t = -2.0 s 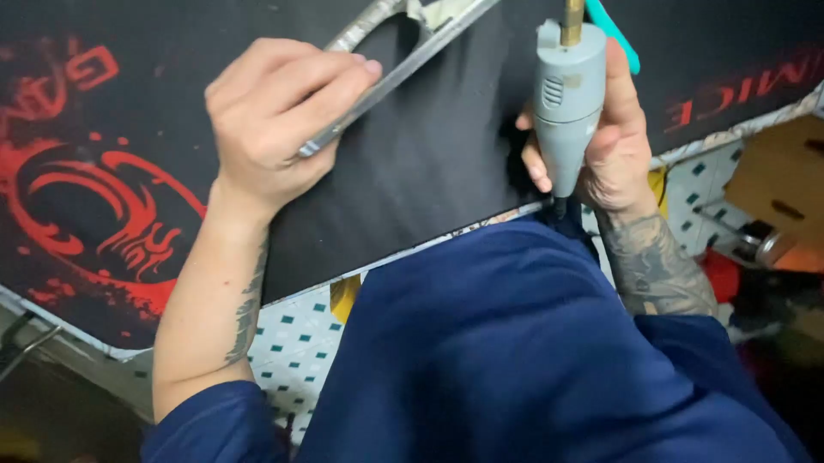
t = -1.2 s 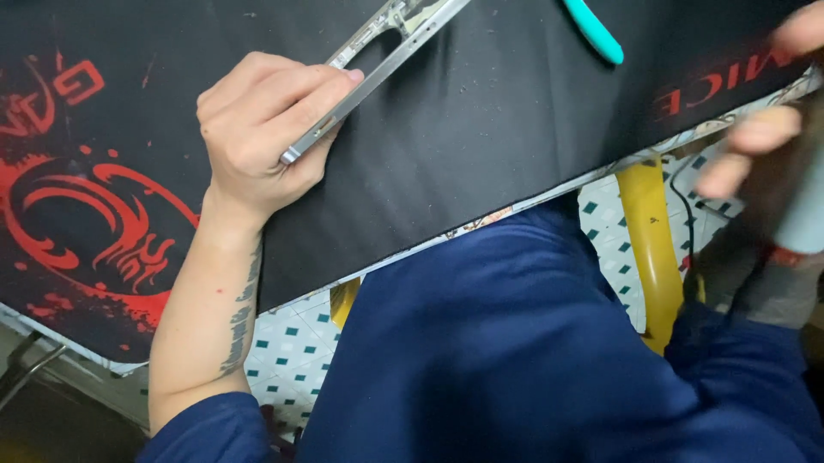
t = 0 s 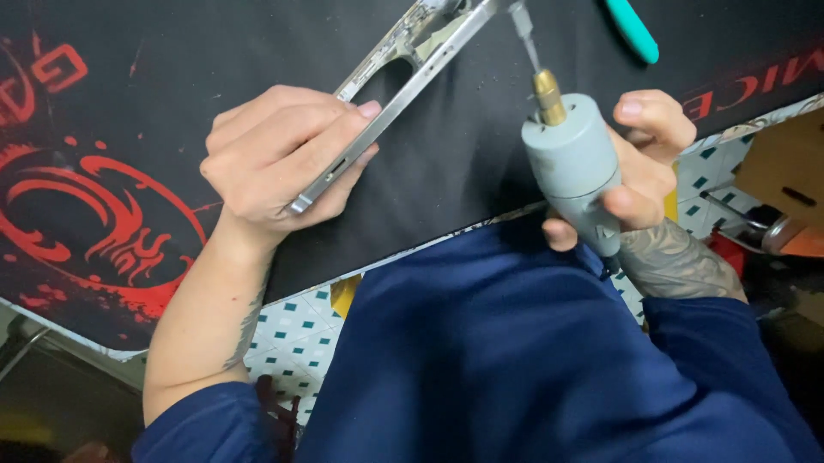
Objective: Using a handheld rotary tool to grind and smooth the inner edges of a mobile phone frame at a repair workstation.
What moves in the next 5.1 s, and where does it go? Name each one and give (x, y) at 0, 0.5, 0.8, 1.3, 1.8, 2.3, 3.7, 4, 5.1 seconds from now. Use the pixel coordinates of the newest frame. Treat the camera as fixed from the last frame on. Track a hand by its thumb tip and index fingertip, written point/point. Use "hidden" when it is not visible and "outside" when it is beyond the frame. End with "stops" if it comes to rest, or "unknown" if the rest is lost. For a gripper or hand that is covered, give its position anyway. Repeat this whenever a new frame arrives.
silver metal phone frame: (406, 84) (426, 67) (424, 69) (416, 68) (417, 68) (419, 64) (409, 54) (406, 49) (398, 54)
grey corded rotary tool: (575, 170) (600, 160) (571, 168) (574, 162) (566, 166) (558, 172) (556, 166) (553, 174) (548, 168)
left hand: (374, 123)/(372, 114) (366, 104)/(387, 95) (363, 101)/(384, 94) (367, 103)/(386, 91) (362, 94)/(386, 90) (367, 102)/(385, 91) (358, 115)/(380, 93) (358, 122)/(380, 95) (369, 106)/(372, 83)
right hand: (562, 233)/(604, 193) (577, 225)/(633, 185) (554, 236)/(589, 188) (552, 230)/(585, 182) (545, 230)/(575, 184) (540, 233)/(570, 187) (527, 220)/(562, 190) (524, 223)/(562, 202) (534, 231)/(547, 201)

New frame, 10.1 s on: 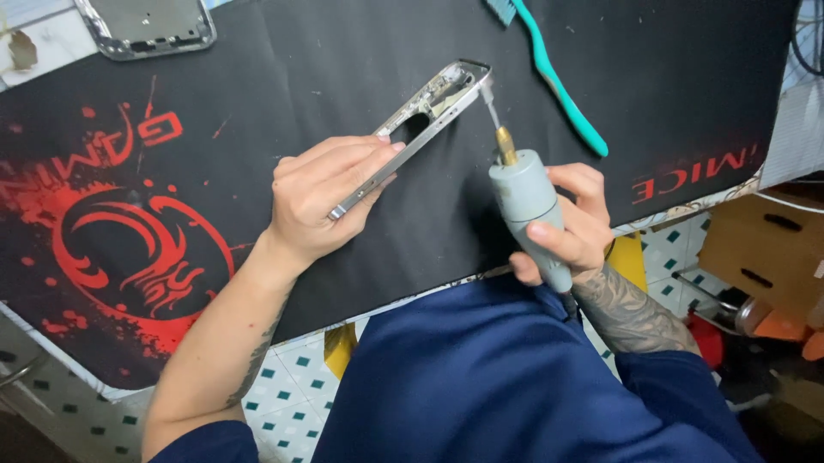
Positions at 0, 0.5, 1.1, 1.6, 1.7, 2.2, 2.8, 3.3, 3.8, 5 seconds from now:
silver metal phone frame: (417, 131) (412, 129) (413, 131) (415, 129) (415, 129) (415, 130) (414, 142) (426, 177) (374, 236) (418, 121)
grey corded rotary tool: (529, 210) (528, 215) (526, 206) (520, 212) (523, 212) (522, 210) (571, 211) (605, 310) outside (698, 344)
left hand: (394, 166)/(398, 155) (388, 161)/(392, 149) (394, 162)/(396, 148) (392, 163)/(396, 148) (391, 164)/(395, 152) (392, 161)/(396, 148) (394, 169)/(392, 140) (372, 203)/(375, 210) (319, 251)/(315, 240) (389, 162)/(365, 132)
right hand: (514, 260)/(528, 232) (516, 268)/(523, 237) (507, 261)/(516, 237) (505, 262)/(515, 237) (505, 263)/(514, 238) (507, 264)/(516, 235) (537, 263)/(564, 232) (567, 331)/(596, 337) outside/(577, 449) (657, 391)/(677, 343)

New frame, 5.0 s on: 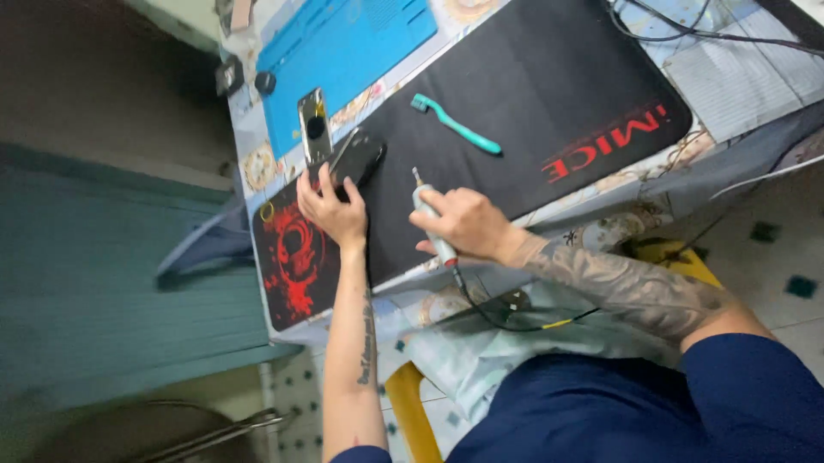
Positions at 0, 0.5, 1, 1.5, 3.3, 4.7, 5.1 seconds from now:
silver metal phone frame: (353, 159) (356, 136) (362, 150) (333, 191) hidden (328, 283) (324, 287)
grey corded rotary tool: (433, 219) (421, 198) (421, 212) (399, 186) hidden hidden hidden
left hand: (347, 178)/(326, 163) (353, 166)/(322, 149) (358, 171)/(347, 178) (341, 207)/(340, 213) (373, 251)/(372, 242) (339, 317)/(326, 289) (335, 322)/(320, 292)
right hand: (414, 240)/(409, 212) (418, 225)/(403, 203) (421, 229)/(401, 212) (383, 191)/(374, 181) unknown

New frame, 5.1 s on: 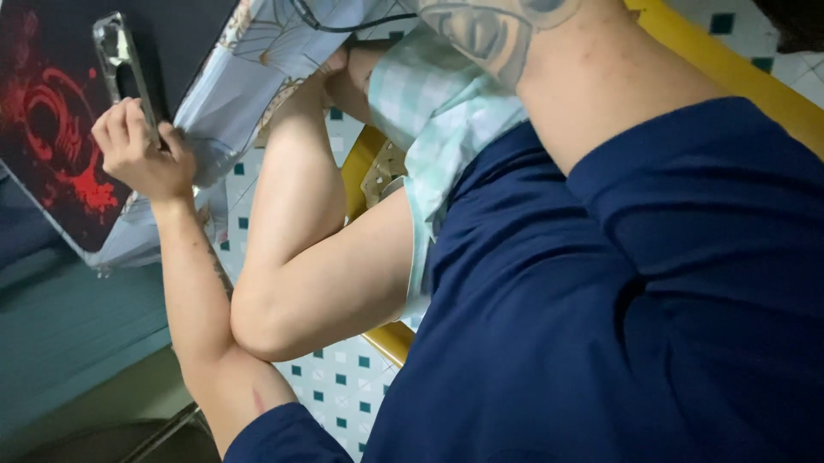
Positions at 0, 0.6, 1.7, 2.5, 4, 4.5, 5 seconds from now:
silver metal phone frame: (124, 71) (105, 55) outside outside outside outside outside
left hand: (160, 123)/(137, 99) (131, 113)/(120, 92) outside outside outside outside outside

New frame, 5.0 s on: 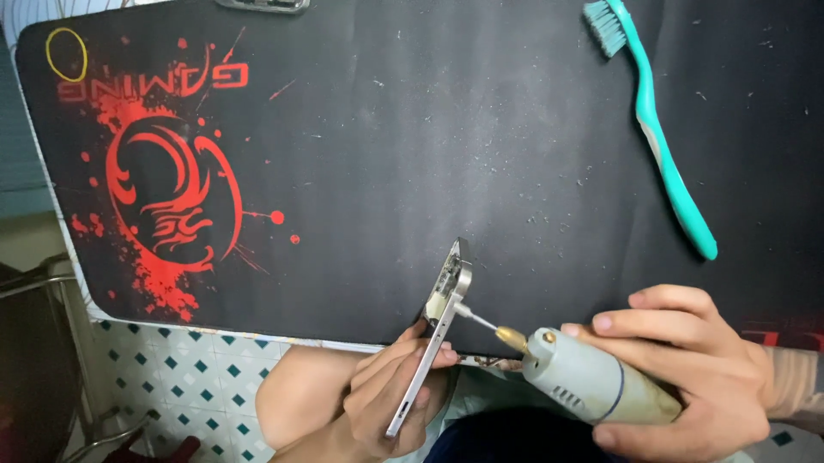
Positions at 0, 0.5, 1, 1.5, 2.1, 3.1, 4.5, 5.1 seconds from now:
silver metal phone frame: (435, 324) (427, 335) (438, 334) (443, 334) (439, 338) (447, 344) (450, 339) (440, 327)
grey corded rotary tool: (600, 386) (609, 385) (629, 398) (617, 391) (621, 392) (631, 386) (628, 384) (634, 399)
left hand: (414, 394)/(437, 356) (409, 402)/(439, 365) (423, 403)/(436, 355) (421, 404)/(444, 367) (420, 404)/(444, 362) (421, 410)/(442, 379) (428, 405)/(457, 377) (408, 384)/(437, 369)
right hand: (591, 427)/(603, 422) (606, 441)/(611, 424) (623, 436)/(628, 424) (605, 430)/(614, 395) (621, 454)/(614, 429) (621, 418)/(619, 375) (621, 434)/(624, 418) (616, 433)/(619, 415)

